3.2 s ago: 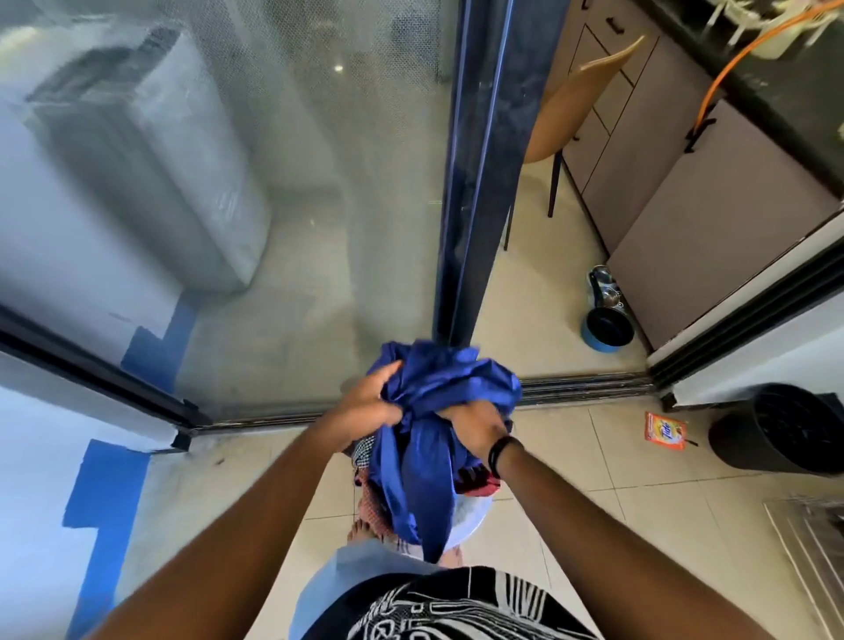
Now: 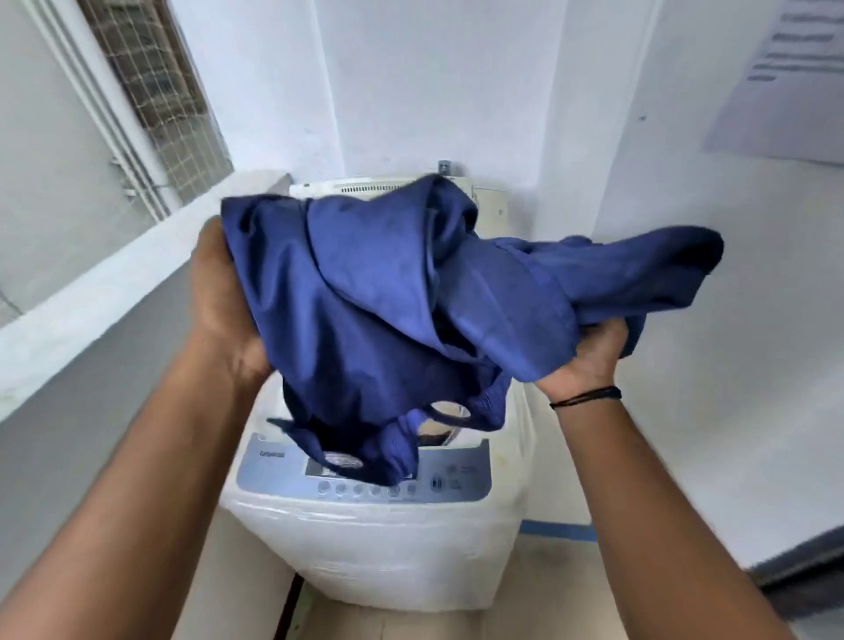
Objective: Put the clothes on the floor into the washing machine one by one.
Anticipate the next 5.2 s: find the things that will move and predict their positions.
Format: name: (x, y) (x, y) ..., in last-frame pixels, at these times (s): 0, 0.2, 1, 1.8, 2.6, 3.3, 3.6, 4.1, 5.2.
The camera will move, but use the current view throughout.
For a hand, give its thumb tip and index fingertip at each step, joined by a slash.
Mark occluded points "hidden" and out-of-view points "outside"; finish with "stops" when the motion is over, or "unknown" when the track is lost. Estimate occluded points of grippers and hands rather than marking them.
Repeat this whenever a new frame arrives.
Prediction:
blue eyelet curtain: (422, 310) (373, 243) (331, 293) (375, 406) (382, 416) (377, 423) stops
left hand: (237, 224)/(269, 218) (205, 151)/(220, 156) (286, 185)/(297, 201) (381, 384)/(379, 393) (364, 366)/(352, 371) (517, 478)/(518, 456) outside outside outside
right hand: (587, 271)/(568, 257) (526, 223)/(505, 214) (392, 325)/(390, 314) (433, 382)/(417, 380) (400, 326)/(398, 344) (593, 523)/(562, 522) outside unknown

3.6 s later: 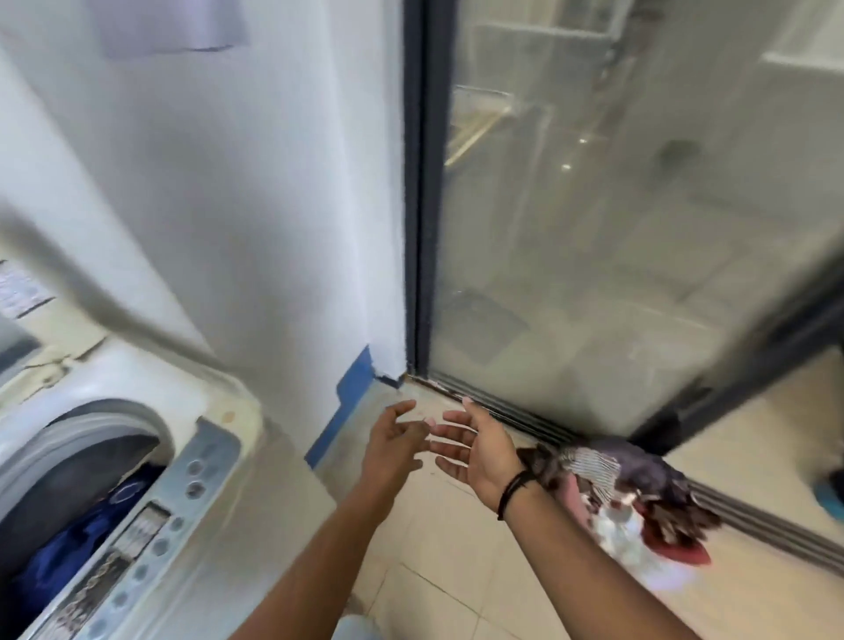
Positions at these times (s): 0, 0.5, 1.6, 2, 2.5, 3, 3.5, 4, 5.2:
black and beige checkered cloth: (593, 468) (593, 468) (619, 462) (604, 488) (638, 452) (746, 450) (818, 425) (699, 477) (214, 423)
left hand: (431, 420)/(420, 404) (613, 470)/(610, 462) (635, 483)/(631, 476) (613, 460)/(612, 460) (645, 438)/(634, 437) (804, 415)/(809, 410) outside (684, 441)/(699, 440) (181, 412)/(180, 424)
right hand: (463, 402)/(444, 419) (680, 481)/(654, 481) (662, 499)/(653, 507) (646, 508)/(636, 516) (691, 488)/(681, 501) (726, 483)/(735, 486) (799, 529)/(820, 539) (735, 495)/(734, 506) (230, 499)/(233, 440)

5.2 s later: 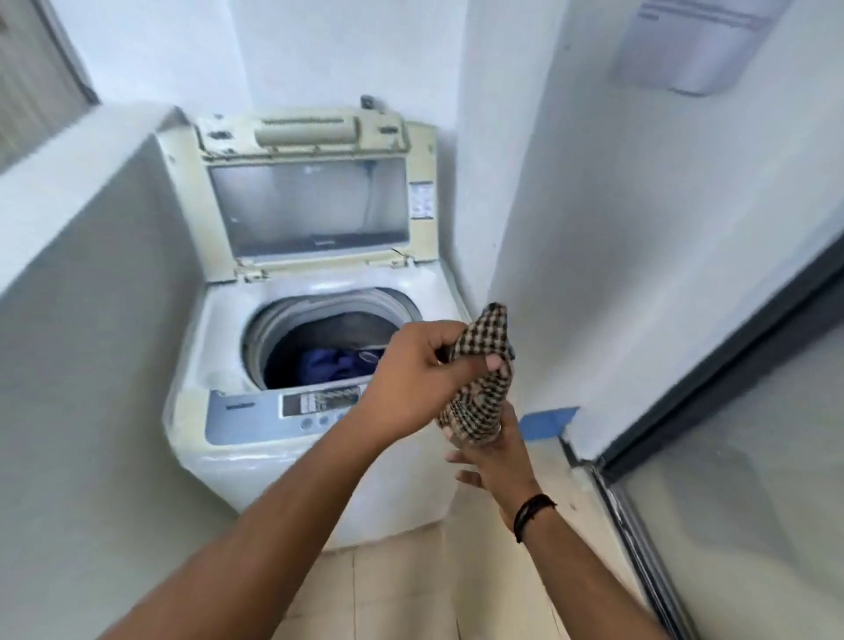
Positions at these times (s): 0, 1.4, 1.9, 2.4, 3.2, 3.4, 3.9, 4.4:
black and beige checkered cloth: (480, 376) (350, 362) stops
left hand: (492, 358)/(481, 364) (334, 328)/(332, 328) (430, 377)/(436, 385) outside outside outside outside outside
right hand: (445, 433)/(473, 396) (389, 317)/(385, 320) (456, 393)/(447, 400) outside outside outside outside outside

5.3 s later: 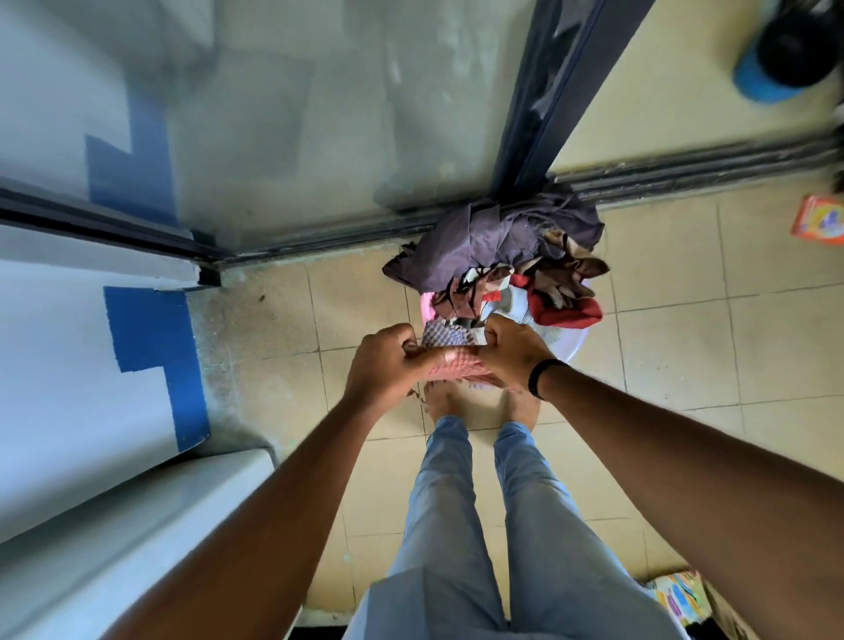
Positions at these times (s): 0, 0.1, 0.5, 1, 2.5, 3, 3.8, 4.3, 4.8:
red checkered cloth: (456, 364) (480, 371) (608, 370) (711, 300) outside outside outside outside outside
left hand: (451, 354)/(408, 366) (466, 374)/(430, 373) (594, 328)/(547, 321) (601, 257)/(753, 265) unknown
right hand: (477, 349)/(493, 343) (507, 347)/(518, 344) (633, 449)/(607, 370) outside unknown

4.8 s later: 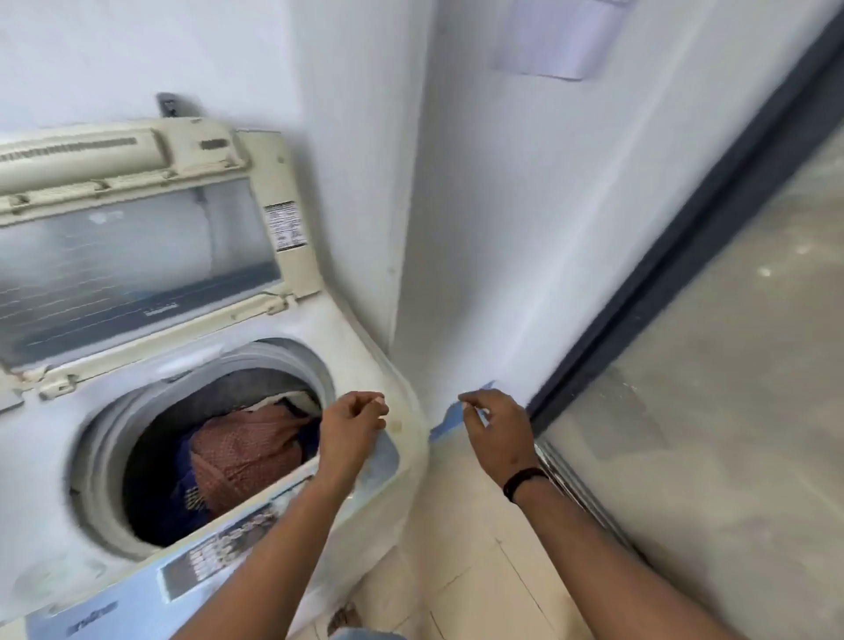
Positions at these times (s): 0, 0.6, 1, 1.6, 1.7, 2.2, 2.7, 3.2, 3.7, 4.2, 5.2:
blue and white checkered cloth: outside outside outside outside outside outside outside outside outside outside (412, 497)
left hand: (378, 407)/(385, 407) outside outside outside outside outside outside outside outside outside (157, 426)/(163, 437)
right hand: (468, 407)/(457, 400) outside outside outside outside outside outside outside outside outside (576, 372)/(555, 382)

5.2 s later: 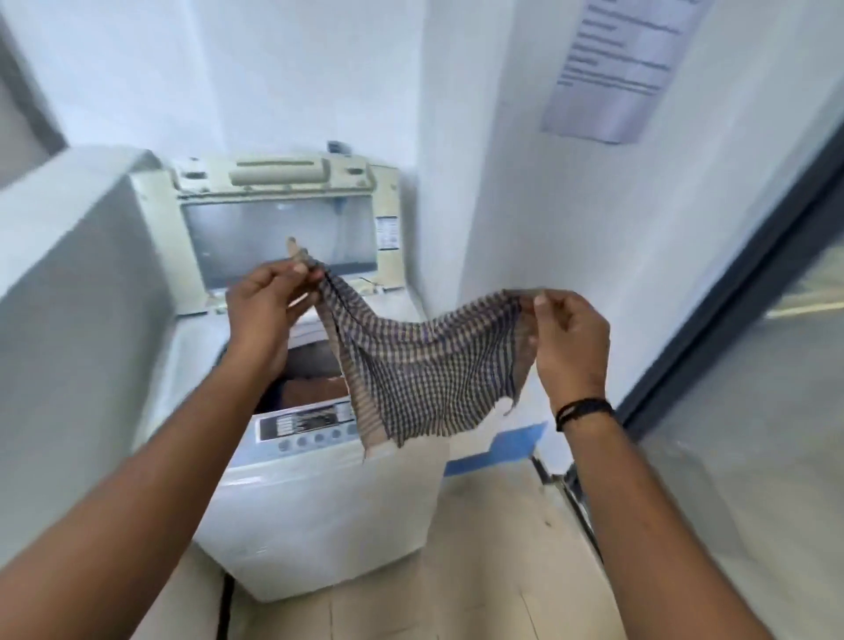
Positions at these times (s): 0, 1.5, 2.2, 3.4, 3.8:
blue and white checkered cloth: (425, 369) (303, 360) (318, 372) hidden hidden
left hand: (304, 271)/(308, 269) (258, 329)/(249, 316) (284, 368)/(290, 373) outside outside
right hand: (540, 295)/(527, 302) (353, 315)/(350, 302) (361, 364)/(356, 362) outside outside

